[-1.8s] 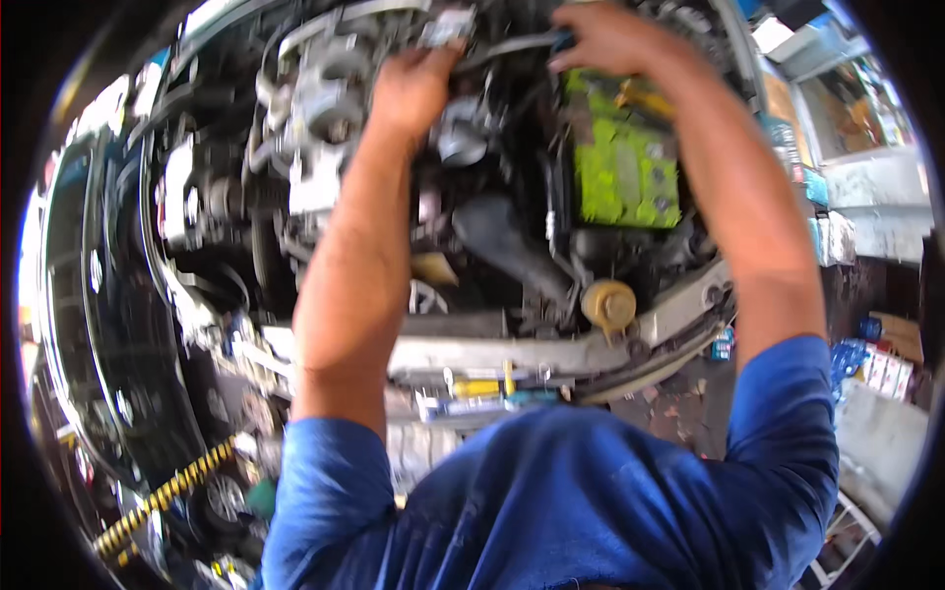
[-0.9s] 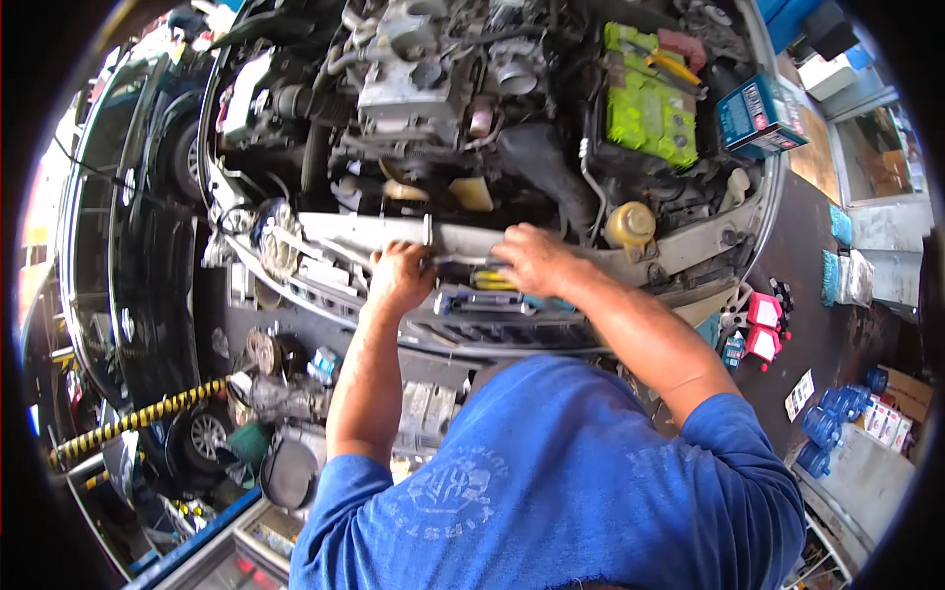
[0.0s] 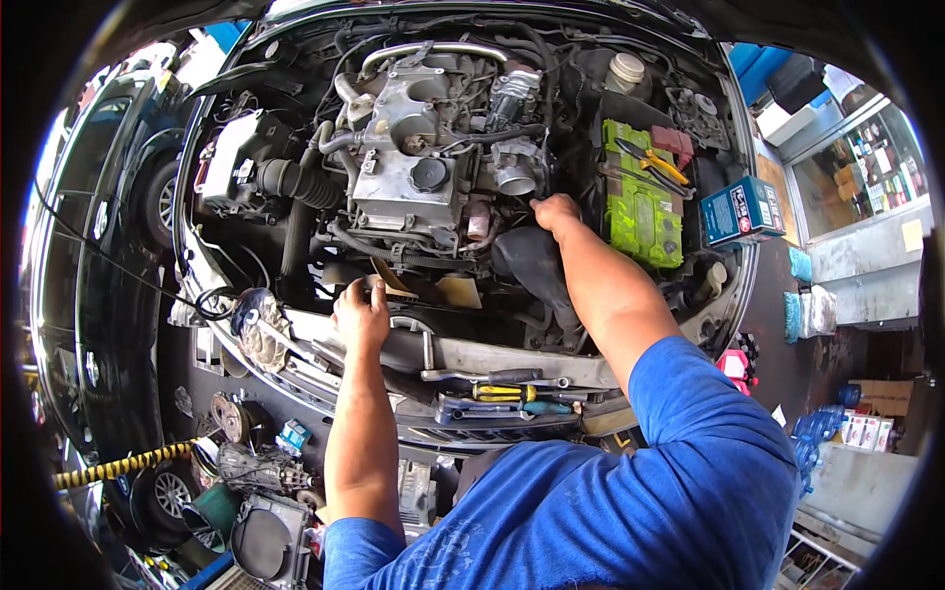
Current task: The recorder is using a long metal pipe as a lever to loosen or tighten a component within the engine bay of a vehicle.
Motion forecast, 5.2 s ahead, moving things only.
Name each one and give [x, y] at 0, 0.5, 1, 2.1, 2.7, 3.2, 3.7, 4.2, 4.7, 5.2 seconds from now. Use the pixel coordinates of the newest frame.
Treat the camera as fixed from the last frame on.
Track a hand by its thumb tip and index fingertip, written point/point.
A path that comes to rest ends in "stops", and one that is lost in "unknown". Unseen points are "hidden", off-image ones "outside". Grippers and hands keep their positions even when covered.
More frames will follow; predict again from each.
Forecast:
left hand: [380, 282]/[360, 280] [388, 278]/[367, 284] [392, 281]/[368, 287] stops
right hand: [538, 202]/[546, 208] [547, 196]/[564, 192] [551, 192]/[565, 191] [552, 191]/[566, 189] [559, 190]/[571, 193] [559, 186]/[558, 199] [553, 190]/[554, 199] stops

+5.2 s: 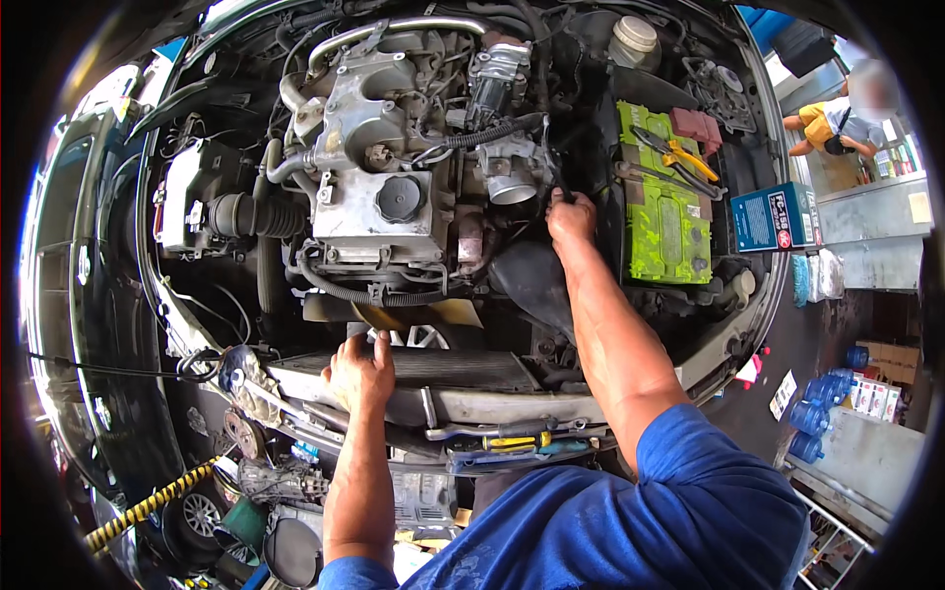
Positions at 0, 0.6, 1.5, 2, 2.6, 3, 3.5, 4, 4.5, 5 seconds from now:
ratchet wrench with black grip: [490, 429] [490, 429] [490, 429] [490, 429] [490, 429] [490, 429] [492, 428] [433, 400] [534, 516] [537, 507]
deep chrome socket: [428, 407] [428, 407] [428, 407] [428, 407] [428, 407] [428, 407] [428, 407] [420, 396] [471, 467] [519, 524]
left hand: [382, 333]/[359, 334] [383, 330]/[356, 333] [382, 337]/[364, 337] [381, 332]/[359, 333] [381, 331]/[350, 331] [369, 319]/[355, 316] [354, 465]/[350, 458] [447, 491]/[433, 483] [519, 513]/[521, 504] [523, 511]/[526, 497]
right hand: [552, 188]/[554, 195] [552, 181]/[556, 194] [547, 190]/[550, 202] [539, 202]/[564, 201] [489, 223]/[498, 186] [608, 367]/[611, 336] [533, 428]/[530, 409] [452, 408]/[440, 394] [537, 528]/[539, 512] [537, 517]/[539, 505]

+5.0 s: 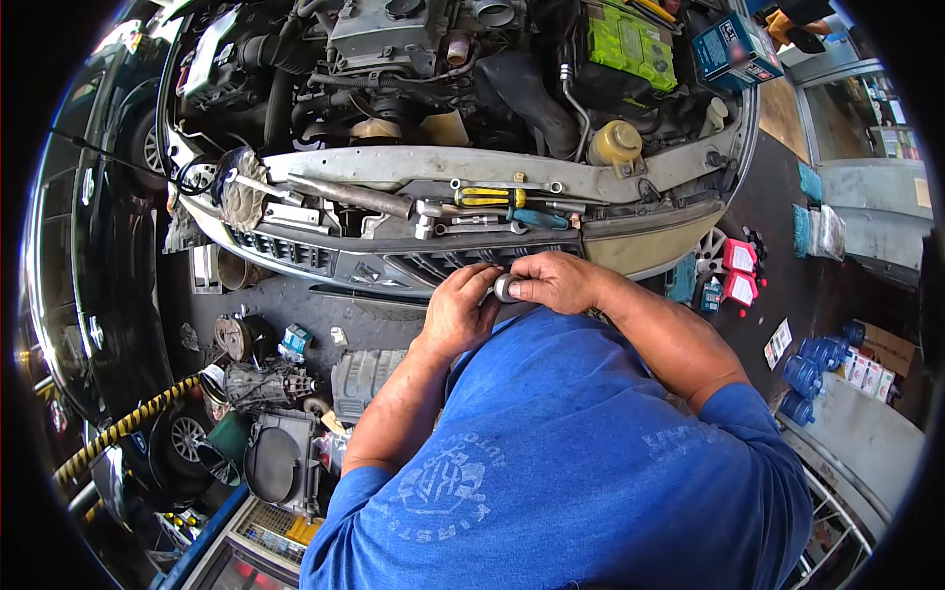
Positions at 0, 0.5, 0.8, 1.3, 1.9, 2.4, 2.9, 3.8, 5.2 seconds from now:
ratchet wrench with black grip: [512, 289] [566, 256] [617, 258] [664, 303] [677, 365] [666, 331] [645, 172] outside outside
deep chrome socket: [489, 295] [370, 240] [385, 223] hidden hidden hidden hidden hidden hidden
steel socket extension bar: [564, 206] [564, 206] [564, 206] [564, 206] hidden hidden [594, 149] outside hidden
left hand: [497, 298]/[500, 269] [392, 248]/[386, 230] [403, 244]/[399, 222] [546, 218]/[575, 208] [544, 214]/[554, 213] [550, 217]/[565, 214] [576, 151]/[581, 135] outside outside
right hand: [512, 294]/[515, 292] [560, 255]/[561, 261] [612, 255]/[612, 268] [655, 271]/[656, 271] [684, 334]/[682, 336] [658, 298]/[668, 287] [629, 169]/[640, 150] [617, 9]/outside outside

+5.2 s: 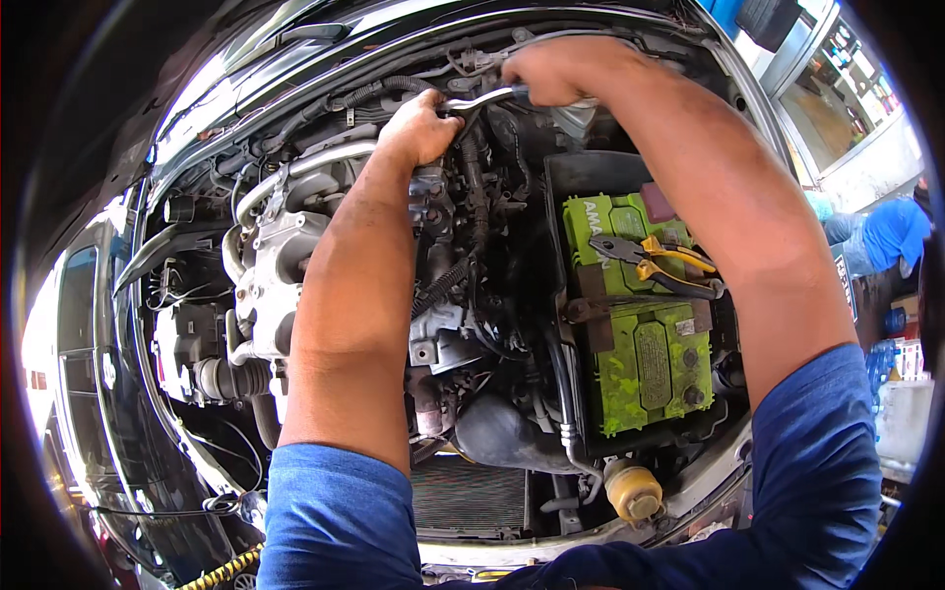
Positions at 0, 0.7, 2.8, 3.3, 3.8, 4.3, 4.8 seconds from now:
ratchet wrench with black grip: [490, 97] [457, 75] hidden [490, 83] [471, 91] [462, 90] [490, 68]
long metal pipe: [357, 552] [357, 552] [357, 552] [382, 565] [259, 550] outside outside
left hand: [460, 120]/[440, 100] [455, 118]/[436, 108] [243, 543]/[242, 538] [360, 547]/[324, 555] [195, 547]/[168, 528] outside outside
right hand: [537, 89]/[518, 85] [430, 29]/[444, 25] unknown

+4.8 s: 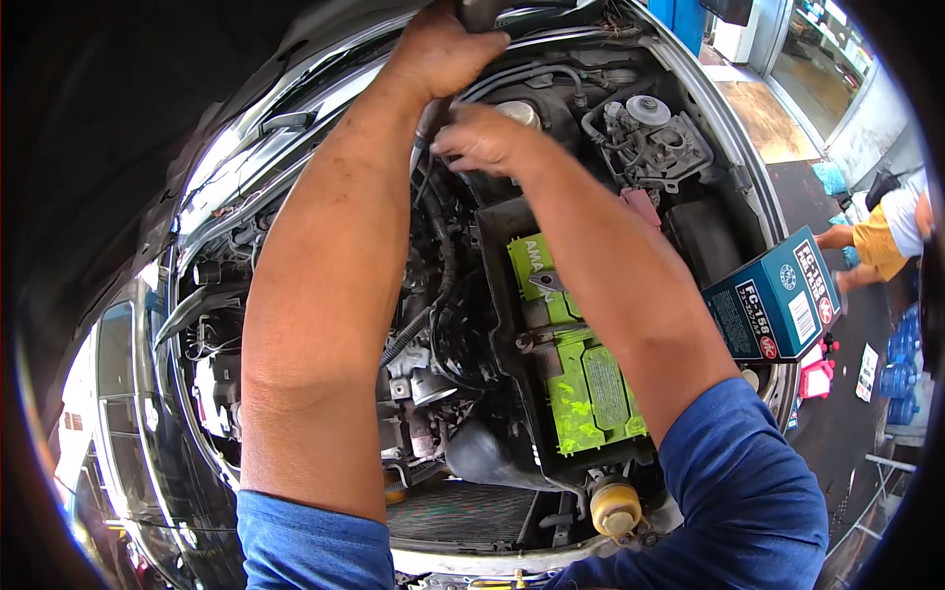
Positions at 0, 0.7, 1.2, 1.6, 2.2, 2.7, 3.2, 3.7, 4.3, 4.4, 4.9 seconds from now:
ratchet wrench with black grip: [424, 136] [400, 213] hidden hidden hidden hidden hidden [400, 155] [377, 170] [377, 169] hidden
long metal pipe: [475, 15] [442, 77] [421, 100] [400, 118] [499, 87] [484, 75] [445, 84] [489, 93] [449, 119] [447, 123] [451, 131]
left hand: [499, 32]/[460, 1] [445, 131]/[424, 129] [453, 132]/[431, 138] [424, 118]/[420, 124] [477, 151]/[449, 148] [474, 138]/[449, 134] [445, 151]/[429, 143] [407, 173]/[398, 157] [388, 179]/[378, 162] [388, 184]/[386, 176] [381, 207]/[390, 209]
right hand: [433, 136]/[431, 116] [435, 3]/outside [386, 6]/[392, 5] unknown

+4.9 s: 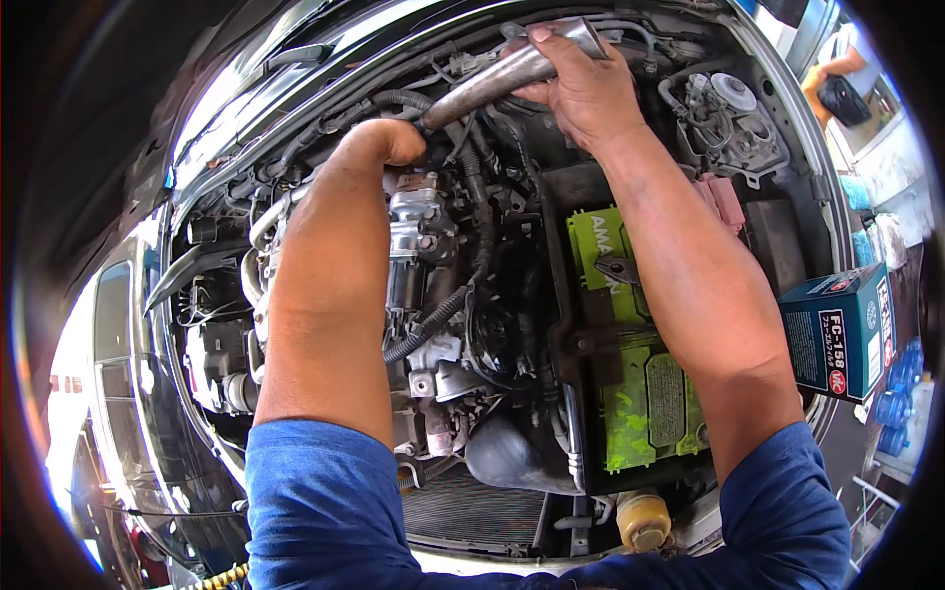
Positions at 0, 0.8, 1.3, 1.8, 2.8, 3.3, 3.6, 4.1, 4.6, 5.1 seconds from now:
ratchet wrench with black grip: hidden hidden hidden [410, 144] [406, 142] [403, 147] [392, 152] [419, 142] hidden hidden
long metal pipe: [509, 72] [509, 75] [507, 81] [502, 85] [499, 82] [466, 65] [412, 67] [500, 91] [373, 65] [404, 69]
left hand: [403, 159]/[413, 163] [414, 161]/[408, 160] [418, 165]/[407, 166] [366, 161]/[368, 172] [396, 168]/[407, 177] [396, 164]/[411, 181] [395, 164]/[411, 181] [418, 153]/[417, 139] [426, 148]/[418, 139] [430, 157]/[417, 146]
right hand: [537, 31]/[529, 28] [548, 28]/[536, 30] [540, 34]/[527, 35] [543, 34]/[527, 37] [562, 29]/[542, 34] outside/[484, 5] outside [551, 27]/[533, 38] [336, 10]/[362, 17] outside/[395, 6]

